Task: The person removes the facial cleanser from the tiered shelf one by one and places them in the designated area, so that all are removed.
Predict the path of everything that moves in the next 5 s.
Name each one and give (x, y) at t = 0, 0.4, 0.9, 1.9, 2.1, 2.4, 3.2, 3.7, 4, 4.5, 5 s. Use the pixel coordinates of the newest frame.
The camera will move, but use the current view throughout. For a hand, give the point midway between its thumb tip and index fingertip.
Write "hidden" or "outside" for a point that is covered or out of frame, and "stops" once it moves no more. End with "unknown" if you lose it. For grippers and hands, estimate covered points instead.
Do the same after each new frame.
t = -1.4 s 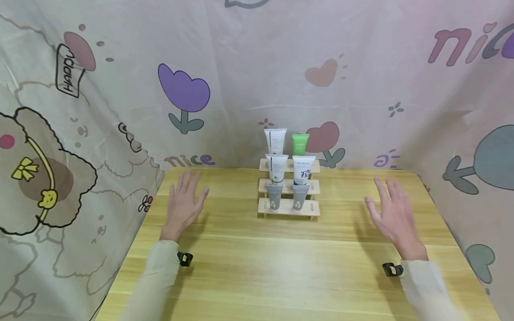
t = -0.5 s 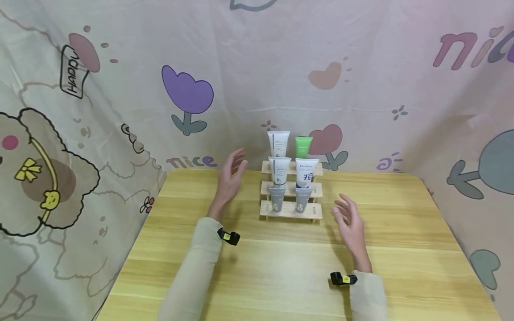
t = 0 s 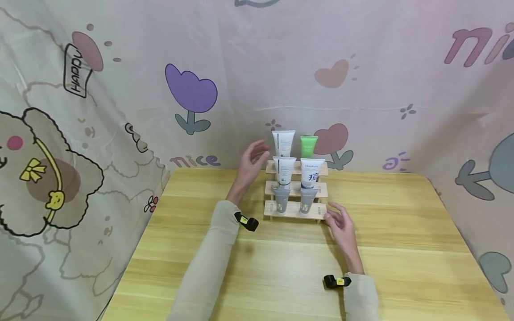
white tube with dark green cap: (284, 147) (284, 147) (280, 147) (251, 170) (250, 178) (250, 187) (252, 195) stops
left hand: (261, 146) (273, 149) (273, 149) (242, 168) (241, 176) (242, 184) (243, 190) (240, 187) (244, 172) (264, 149) (293, 137)

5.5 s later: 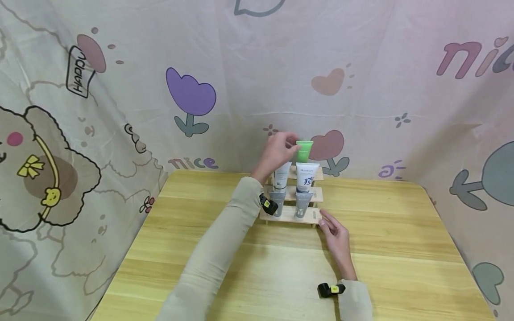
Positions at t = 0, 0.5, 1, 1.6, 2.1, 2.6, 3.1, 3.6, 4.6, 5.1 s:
light green tube: (304, 154) (300, 153) (267, 138) (238, 165) (231, 179) (227, 190) (228, 196) (229, 198) stops
left hand: (296, 144) (292, 143) (257, 123) (225, 146) (222, 172) (219, 184) (220, 193) stops

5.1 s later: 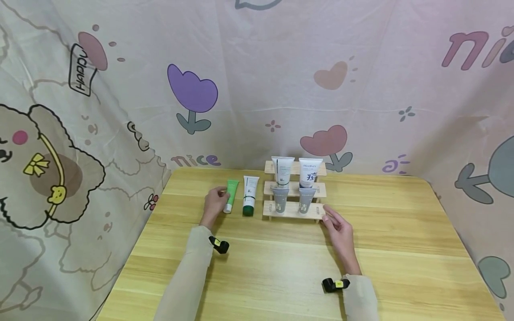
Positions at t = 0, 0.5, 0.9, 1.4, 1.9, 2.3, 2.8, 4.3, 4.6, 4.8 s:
white tube with dark green cap: (283, 173) (283, 173) (283, 173) (283, 173) (283, 173) (283, 173) (282, 174) (249, 178) (242, 180) (234, 182)
left hand: (221, 192) (232, 182) (247, 178) (260, 173) (268, 172) (274, 173) (276, 173) (240, 176) (232, 178) (224, 180)

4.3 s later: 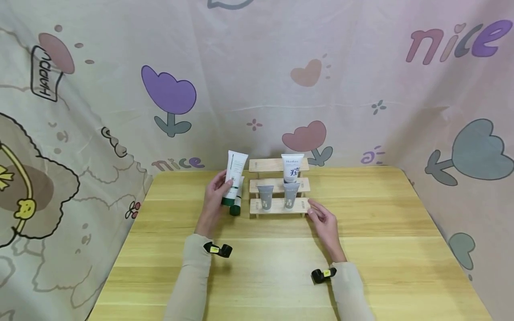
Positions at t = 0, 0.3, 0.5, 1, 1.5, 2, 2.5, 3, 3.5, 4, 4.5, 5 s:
white tube with dark green cap: (233, 177) (226, 180) (218, 183) (204, 187) (200, 193) (199, 195) (197, 195) stops
left hand: (224, 176) (216, 179) (208, 181) (193, 185) (188, 191) (187, 192) (184, 193) (186, 190) (204, 184) (218, 179) (242, 172) (262, 165)

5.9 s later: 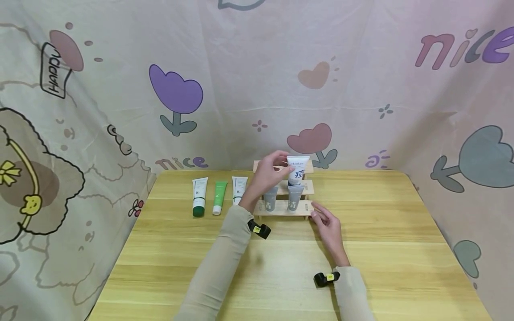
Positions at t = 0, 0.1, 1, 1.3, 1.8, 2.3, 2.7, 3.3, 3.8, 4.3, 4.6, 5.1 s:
white tube with blue band: (296, 172) (296, 172) (294, 172) (291, 166) (271, 147) (246, 155) (235, 169) (233, 185) (235, 196) (233, 216) (235, 226) (236, 238)
left hand: (288, 161) (289, 162) (288, 162) (283, 156) (262, 138) (233, 139) (221, 151) (220, 175) (221, 191) (221, 209) (224, 218) (227, 228)

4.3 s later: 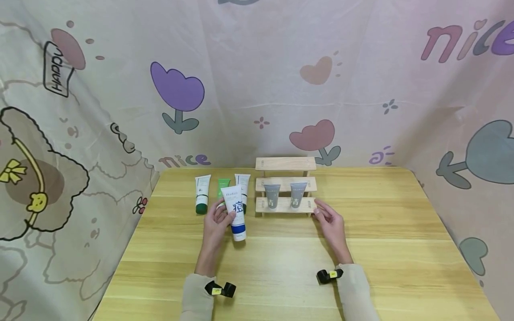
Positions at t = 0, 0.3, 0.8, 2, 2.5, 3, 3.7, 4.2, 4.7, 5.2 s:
white tube with blue band: (235, 213) (237, 223) (238, 235) (238, 244) (238, 244) (234, 238) stops
left hand: (224, 207) (227, 216) (229, 226) (229, 234) (228, 233) (233, 222) (259, 201) (267, 195) (267, 197) (259, 199)

